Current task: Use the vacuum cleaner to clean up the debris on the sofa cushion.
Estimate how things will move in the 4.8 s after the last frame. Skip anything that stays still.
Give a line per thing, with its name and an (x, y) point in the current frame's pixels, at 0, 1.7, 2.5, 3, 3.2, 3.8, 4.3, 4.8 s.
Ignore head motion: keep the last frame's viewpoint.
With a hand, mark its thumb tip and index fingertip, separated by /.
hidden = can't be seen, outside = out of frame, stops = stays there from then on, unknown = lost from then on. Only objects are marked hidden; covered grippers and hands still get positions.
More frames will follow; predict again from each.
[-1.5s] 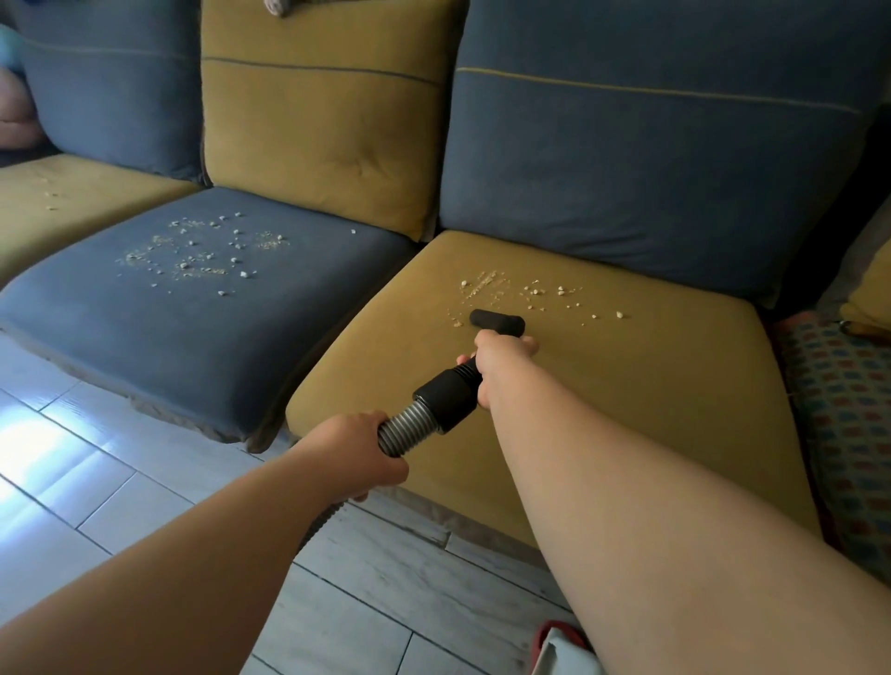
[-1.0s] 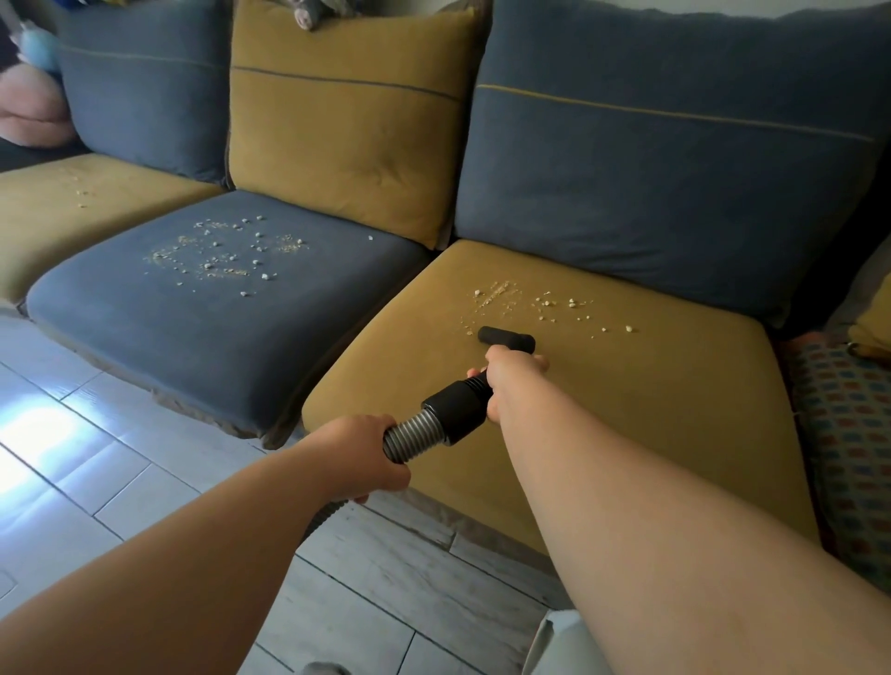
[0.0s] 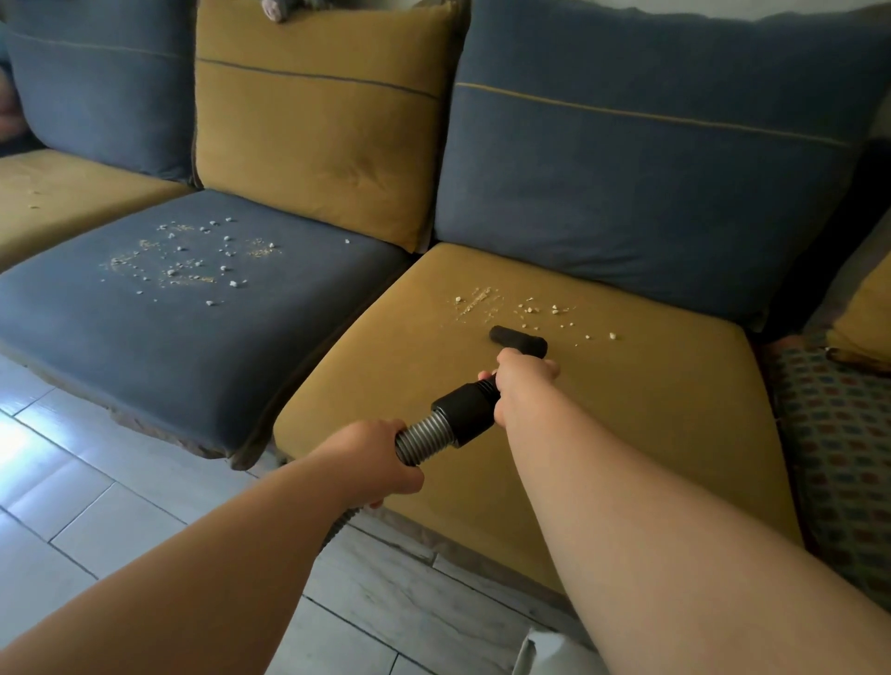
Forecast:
vacuum hose with black nozzle: (466, 412) (582, 424) (509, 390) (565, 411) (596, 421) (578, 387) (555, 371) (521, 374)
left hand: (412, 480)/(411, 457) (526, 473)/(513, 455) (465, 449)/(453, 430) (513, 457)/(503, 442) (542, 464)/(532, 450) (538, 438)/(525, 424) (516, 424)/(505, 412) (485, 430)/(475, 414)
right hand: (496, 357)/(523, 352) (624, 387)/(657, 388) (541, 352)/(562, 349) (607, 365)/(632, 367) (642, 390)/(678, 387) (605, 351)/(628, 348) (578, 330)/(597, 327) (545, 333)/(561, 330)

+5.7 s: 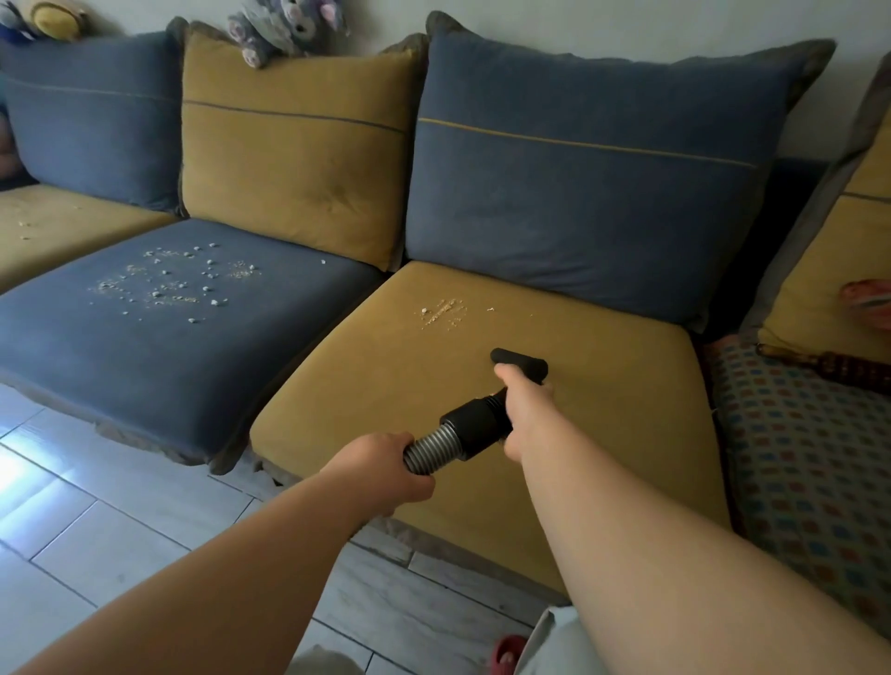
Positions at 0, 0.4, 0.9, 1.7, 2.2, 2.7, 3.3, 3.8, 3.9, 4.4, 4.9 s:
vacuum hose with black nozzle: (473, 426) (443, 423) (450, 424) (396, 416) (382, 399) (372, 376) (353, 369) (387, 364) (390, 363) (381, 358) (368, 352)
left hand: (425, 482)/(420, 466) (411, 491)/(399, 471) (379, 513)/(380, 487) (304, 474)/(309, 453) (290, 457)/(292, 439) (298, 438)/(298, 420) (278, 425)/(280, 409) (316, 423)/(314, 405) (321, 425)/(317, 407) (315, 421)/(313, 402) (301, 416)/(300, 399)
right hand: (491, 374)/(530, 382) (458, 390)/(506, 381) (469, 390)/(522, 382) (430, 393)/(487, 392) (413, 376)/(472, 377) (398, 350)/(454, 347) (383, 344)/(437, 344) (411, 339)/(463, 339) (411, 337)/(463, 337) (398, 334)/(451, 331) (388, 328)/(437, 326)

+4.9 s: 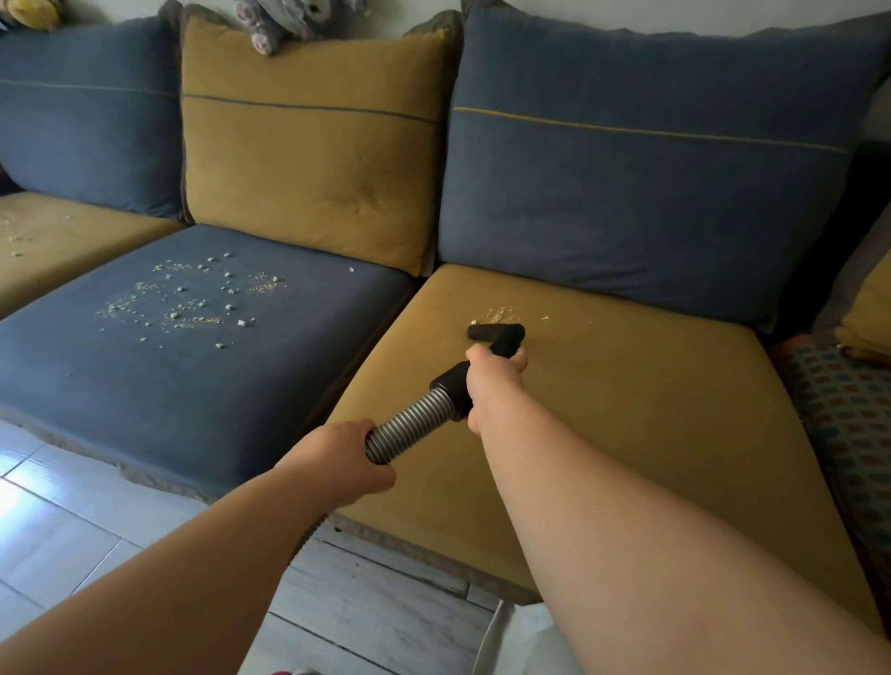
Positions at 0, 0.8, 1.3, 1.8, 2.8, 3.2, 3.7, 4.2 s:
vacuum hose with black nozzle: (451, 390) (503, 388) (471, 380) (514, 385) (488, 370) (562, 392) (606, 379) (559, 356)
left hand: (385, 474)/(382, 453) (444, 471)/(437, 446) (414, 464)/(405, 438) (450, 453)/(440, 432) (429, 442)/(418, 420) (499, 459)/(488, 437) (551, 446)/(539, 426) (511, 427)/(499, 405)
right hand: (471, 359)/(520, 352) (518, 355)/(566, 349) (482, 349)/(530, 340) (540, 356)/(590, 355) (508, 338)/(553, 335) (591, 363)/(642, 364) (623, 349)/(669, 346) (566, 326)/(601, 320)

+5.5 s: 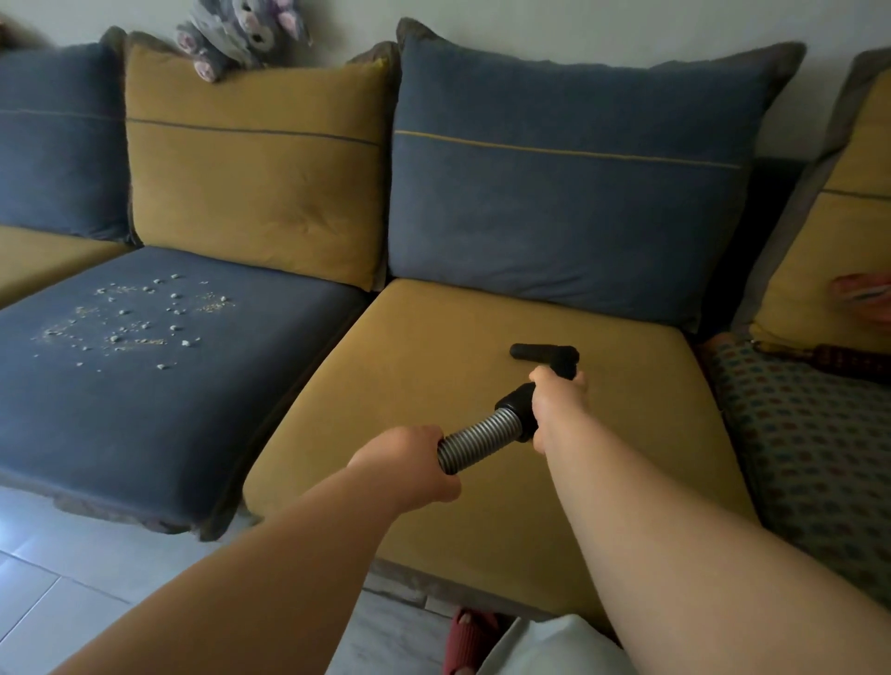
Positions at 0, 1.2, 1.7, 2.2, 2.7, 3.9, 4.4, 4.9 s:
vacuum hose with black nozzle: (517, 412) (500, 519) (367, 478) (167, 438) (140, 428) (36, 432) outside outside
left hand: (446, 487)/(441, 464) (391, 610)/(397, 585) (272, 578)/(274, 546) (79, 541)/(63, 530) (54, 536)/(49, 517) outside outside outside
right hand: (530, 379)/(577, 373) (520, 472)/(568, 459) (385, 436)/(436, 414) (177, 393)/(236, 367) (153, 392)/(213, 369) (49, 395)/(123, 370) outside/(70, 365) outside/(46, 363)

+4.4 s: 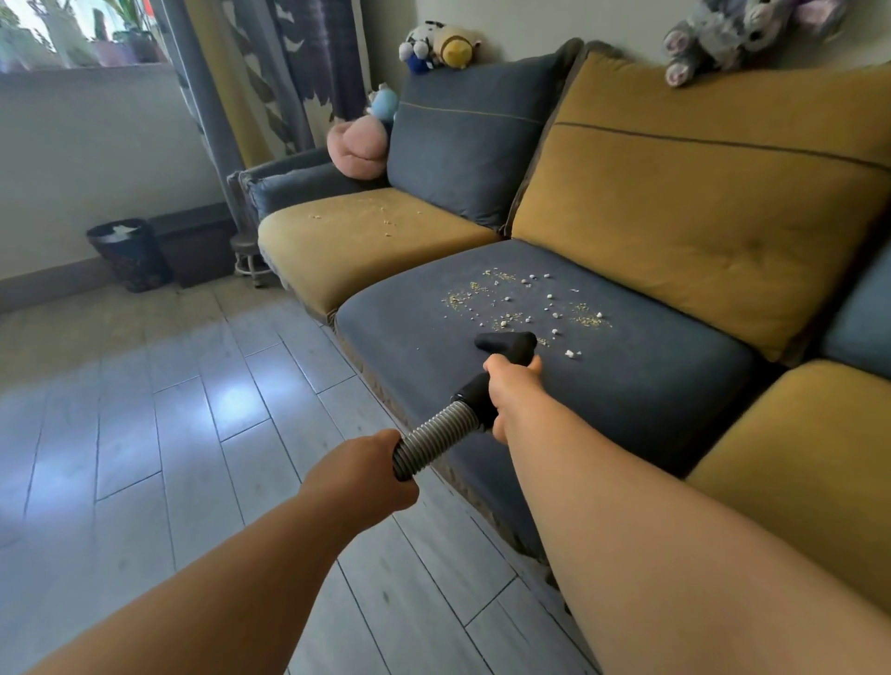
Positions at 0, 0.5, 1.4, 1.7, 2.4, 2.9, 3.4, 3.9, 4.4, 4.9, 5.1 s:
vacuum hose with black nozzle: (475, 401) (461, 389) (431, 421) (407, 418) (485, 402) (600, 420) (575, 403) (542, 407) (596, 418) (545, 398) (527, 387)
left hand: (406, 480)/(403, 465) (401, 470)/(397, 452) (364, 509)/(356, 495) (339, 504)/(328, 491) (404, 471)/(405, 456) (501, 476)/(507, 460) (496, 468)/(498, 452) (457, 474)/(460, 460) (507, 479)/(515, 463) (464, 456)/(467, 444) (446, 448)/(449, 433)
right hand: (487, 365)/(530, 357) (471, 354)/(505, 345) (443, 384)/(484, 368) (423, 381)/(465, 365) (502, 368)/(546, 360) (617, 391)/(669, 393) (592, 373)/(642, 370) (560, 371)/(607, 368) (614, 390)/(664, 389) (565, 368)/(614, 365) (544, 357)/(594, 354)

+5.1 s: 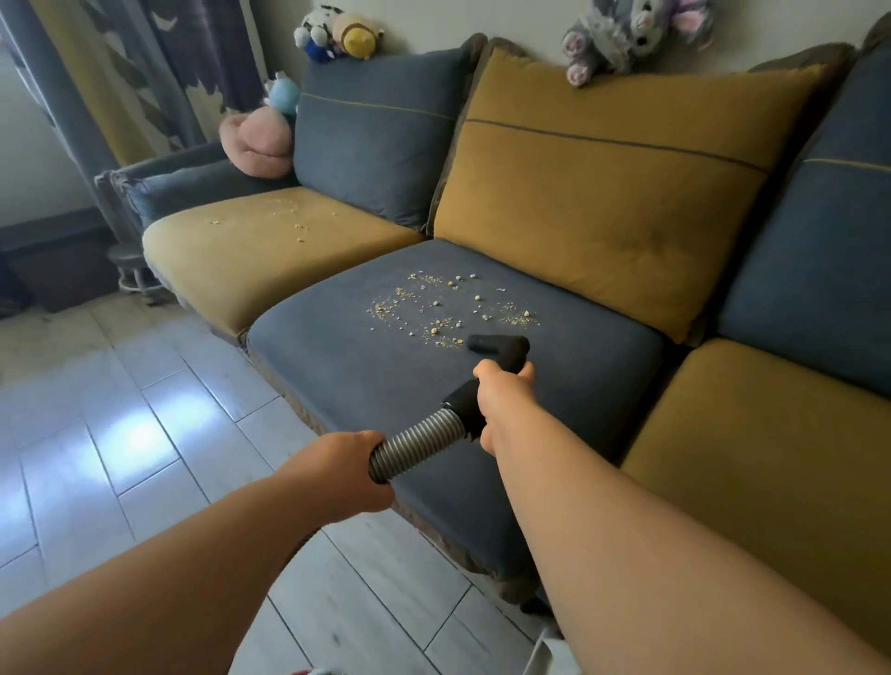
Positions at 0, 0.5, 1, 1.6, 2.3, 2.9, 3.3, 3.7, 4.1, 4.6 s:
vacuum hose with black nozzle: (464, 408) (418, 405) (444, 409) (365, 398) (395, 390) (400, 395) (449, 409) (398, 387) (443, 388) (469, 362)
left hand: (384, 489)/(385, 472) (337, 484)/(344, 462) (357, 485)/(358, 469) (278, 479)/(282, 462) (316, 466)/(324, 446) (316, 474)/(323, 456) (362, 487)/(367, 468) (313, 469)/(316, 450) (351, 441)/(354, 416) (389, 400)/(390, 371)
right hand: (479, 373)/(526, 363) (440, 369)/(489, 360) (461, 373)/(518, 366) (387, 363)/(437, 352) (417, 356)/(470, 349) (418, 360)/(469, 352) (467, 375)/(521, 368) (411, 354)/(457, 348) (465, 360)/(520, 364) (485, 336)/(532, 341)

